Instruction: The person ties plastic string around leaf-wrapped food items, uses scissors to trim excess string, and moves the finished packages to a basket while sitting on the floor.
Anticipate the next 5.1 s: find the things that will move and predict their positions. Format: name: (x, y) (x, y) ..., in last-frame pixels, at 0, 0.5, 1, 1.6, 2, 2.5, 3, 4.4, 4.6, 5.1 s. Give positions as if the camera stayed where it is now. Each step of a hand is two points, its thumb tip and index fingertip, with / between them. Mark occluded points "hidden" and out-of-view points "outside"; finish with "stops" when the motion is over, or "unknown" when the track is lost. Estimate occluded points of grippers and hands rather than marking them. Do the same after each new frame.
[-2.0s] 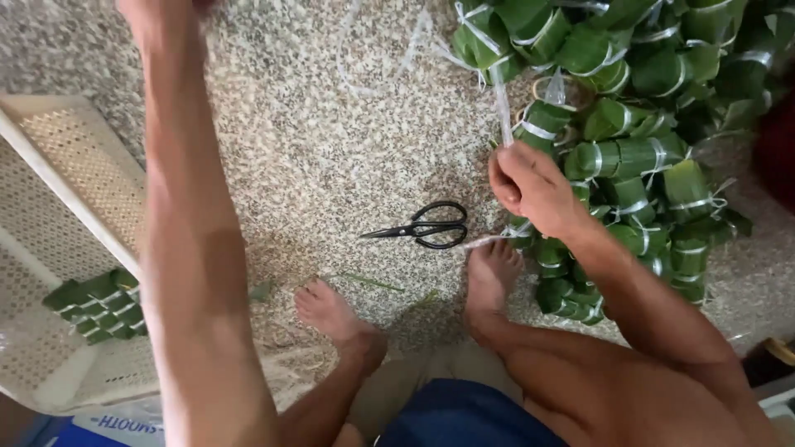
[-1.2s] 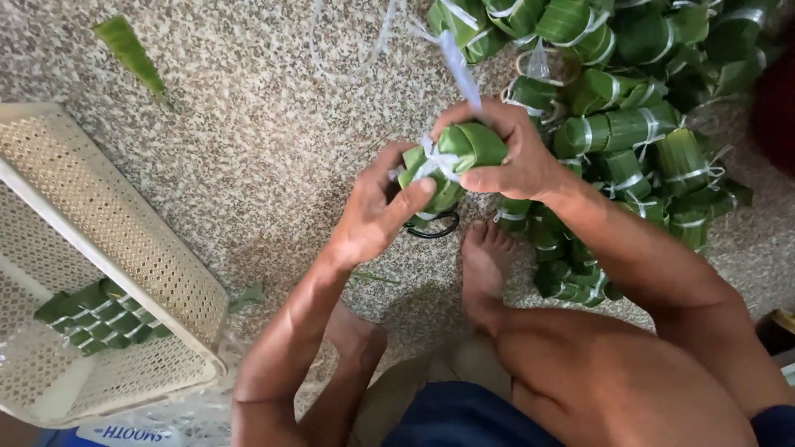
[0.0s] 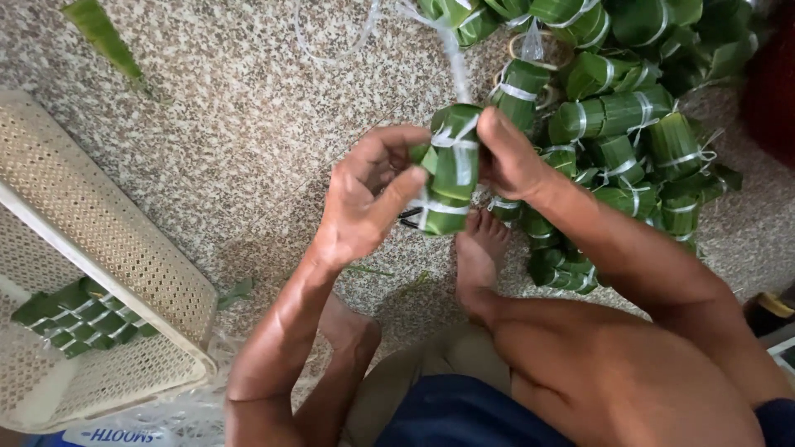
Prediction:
green leaf-wrapped package: (450, 168) (451, 166) (437, 179) (439, 161) (452, 146) (442, 173) (424, 145) (409, 134) (413, 142) (424, 143)
white plastic string: (457, 68) (438, 72) (433, 83) (470, 62) (494, 55) (470, 70) (467, 55) (422, 88) (453, 117) (500, 52)
left hand: (429, 176)/(429, 133) (420, 198)/(431, 178) (423, 177)/(419, 165) (420, 194)/(412, 127) (416, 171)/(413, 168) (418, 178)/(437, 161) (426, 167)/(413, 139) (422, 157)/(396, 135) (420, 160)/(403, 140) (427, 158)/(416, 147)
right hand: (485, 111)/(433, 129) (476, 107)/(435, 140) (453, 121)/(428, 152) (488, 134)/(429, 128) (502, 125)/(442, 115) (484, 160)/(429, 128) (426, 156)/(424, 116) (424, 152)/(446, 162) (419, 155)/(436, 154) (422, 162)/(428, 149)

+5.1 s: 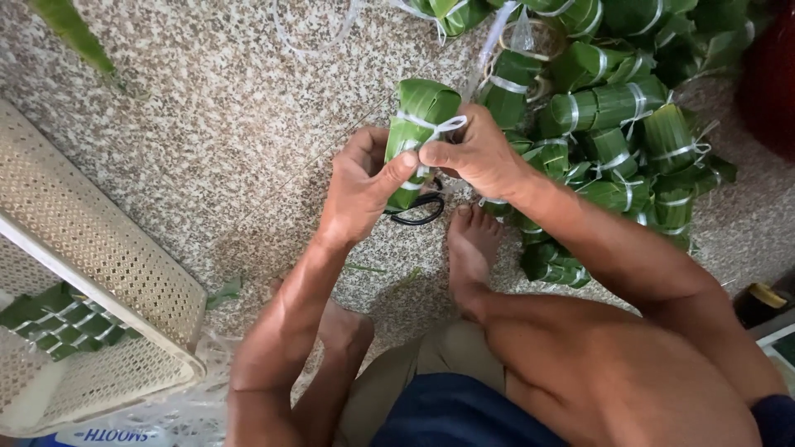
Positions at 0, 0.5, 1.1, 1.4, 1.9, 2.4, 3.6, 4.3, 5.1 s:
green leaf-wrapped package: (416, 139) (419, 132) (424, 149) (402, 138) (385, 119) (403, 197) (207, 202) (401, 166) (415, 157)
white plastic string: (492, 43) (495, 57) (380, 119) (352, 111) (316, 125) (386, 193) (315, 214) (450, 95) (364, 143)
left hand: (420, 155)/(408, 143) (420, 162)/(403, 135) (418, 189)/(410, 134) (395, 175)/(386, 130) (388, 156)/(372, 119) (429, 211)/(414, 181) (190, 259)/(181, 152) (368, 180)/(414, 142) (399, 205)/(398, 148)
right hand: (414, 159)/(420, 145) (424, 156)/(422, 137) (436, 132)/(419, 129) (429, 139)/(450, 166) (429, 143)/(424, 152) (420, 176)/(453, 177) (411, 218)/(425, 215) (438, 177)/(427, 170) (415, 205)/(421, 160)

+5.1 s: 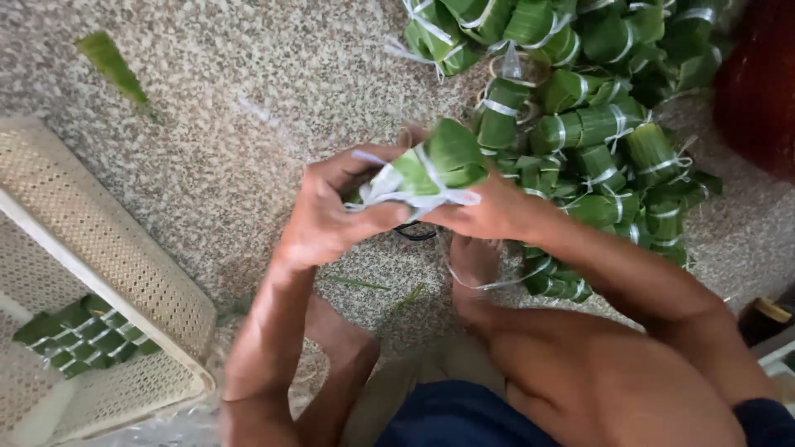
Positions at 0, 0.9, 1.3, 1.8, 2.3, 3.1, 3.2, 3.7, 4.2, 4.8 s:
green leaf-wrapped package: (420, 171) (427, 163) (381, 131) (445, 205) (432, 141) (384, 135) (379, 129) (393, 109) stops
white plastic string: (373, 159) (350, 141) (421, 188) (404, 177) (373, 193) (400, 160) (397, 153) (315, 109) (405, 109) (356, 170)
left hand: (405, 214)/(404, 162) (418, 203)/(410, 149) (389, 171)/(364, 129) (420, 246)/(406, 185) (420, 174)/(396, 136) (350, 96)/(363, 94) (340, 95)/(353, 94) (332, 113)/(336, 109) (392, 129)/(393, 115) (389, 129)/(388, 118)
right hand: (420, 217)/(426, 175) (435, 172)/(427, 170) (447, 218)/(450, 228) (404, 157)/(405, 156) (410, 160)/(407, 167) (400, 158)/(420, 162) (399, 152)/(417, 162) (388, 125)/(400, 123) (406, 136)/(413, 146) (406, 119)/(413, 131)

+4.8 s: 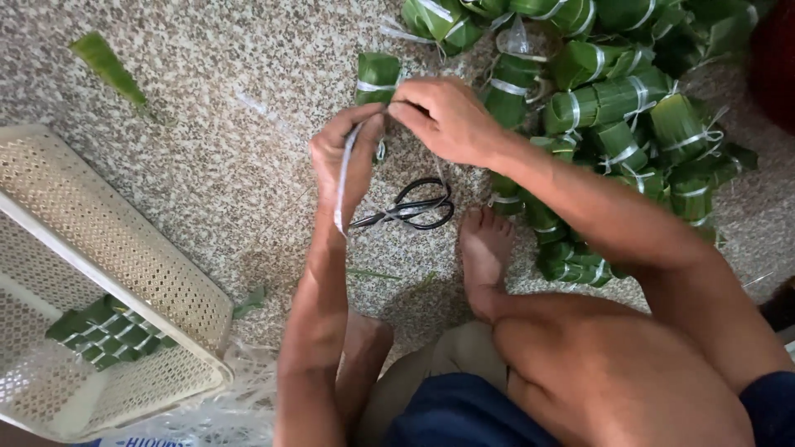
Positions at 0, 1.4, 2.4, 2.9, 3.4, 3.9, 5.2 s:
white plastic string: (347, 168) (366, 180) (388, 144) (371, 197) (373, 122) (374, 122) (311, 208)
left hand: (378, 122)/(377, 111) (380, 119)/(379, 123) (377, 128)/(381, 133) (366, 123)/(359, 118) (364, 127)/(369, 120) (369, 127)/(364, 120) (314, 154)/(317, 144)
right hand: (395, 110)/(404, 123) (409, 112)/(413, 104) (404, 103)/(397, 95) (377, 127)/(375, 121) (383, 128)/(387, 127) (383, 126)/(387, 129) (444, 159)/(450, 165)

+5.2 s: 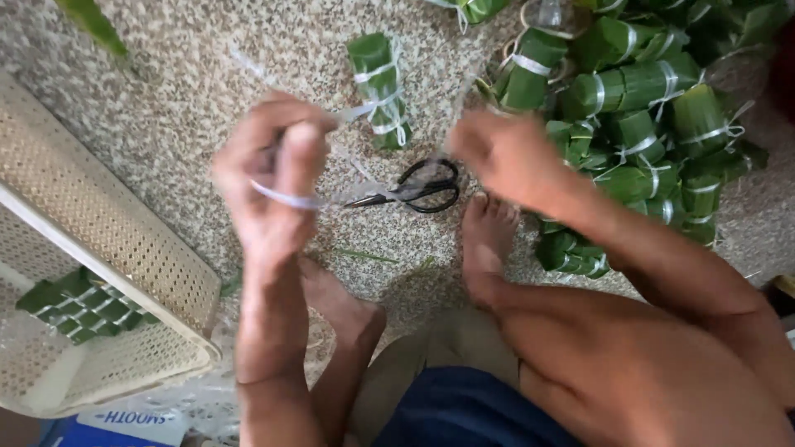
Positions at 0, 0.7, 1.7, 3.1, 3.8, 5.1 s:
green leaf-wrapped package: (529, 71) (529, 71) (529, 71) (481, 142) (487, 124) (464, 157)
black scissors: (410, 192) (485, 221) (403, 221) (423, 220) stops
white plastic string: (317, 199) (189, 246) (322, 343) (574, 35) (576, 20) (379, 126)
left hand: (321, 139)/(325, 129) (101, 402)/(15, 426) (391, 281)/(397, 235) (486, 175)/(448, 101) (477, 192)/(429, 110) (441, 177)/(442, 112)
right hand: (453, 149)/(459, 155) (494, 232)/(517, 206) (417, 235)/(414, 221) (479, 160)/(461, 102) (521, 125)/(491, 86) (475, 137)/(464, 142)

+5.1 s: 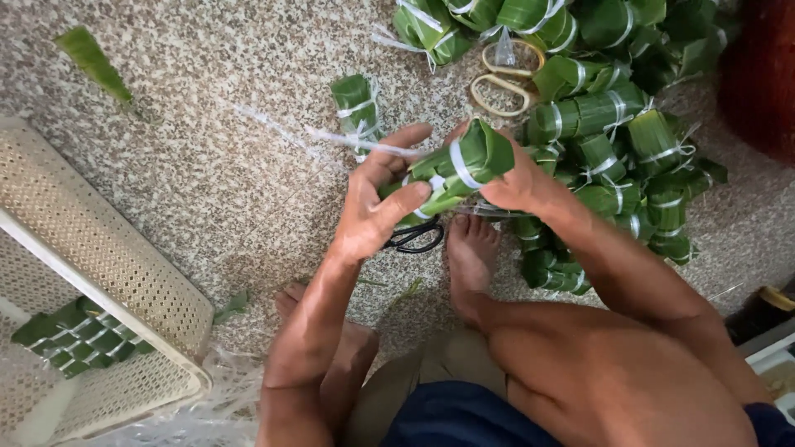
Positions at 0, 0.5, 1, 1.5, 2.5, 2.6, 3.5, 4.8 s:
green leaf-wrapped package: (447, 171) (428, 158) (384, 128) (423, 175) (458, 129) (453, 130) (394, 111) (407, 116)
white plastic string: (366, 145) (353, 143) (425, 189) (342, 177) (394, 55) (390, 58) (388, 115) (372, 63)
left hand: (425, 190)/(424, 130) (410, 179)/(413, 138) (369, 145)/(370, 118) (401, 200)/(409, 160) (415, 80)/(432, 85) (412, 85)/(427, 88) (378, 114)/(383, 104) (405, 133)/(408, 133)
right hand: (456, 152)/(447, 158) (445, 154)/(443, 184) (452, 221)/(459, 225) (404, 139)/(409, 134) (438, 164)/(483, 161) (440, 165)/(474, 165) (397, 122)/(411, 137) (428, 139)/(430, 147)

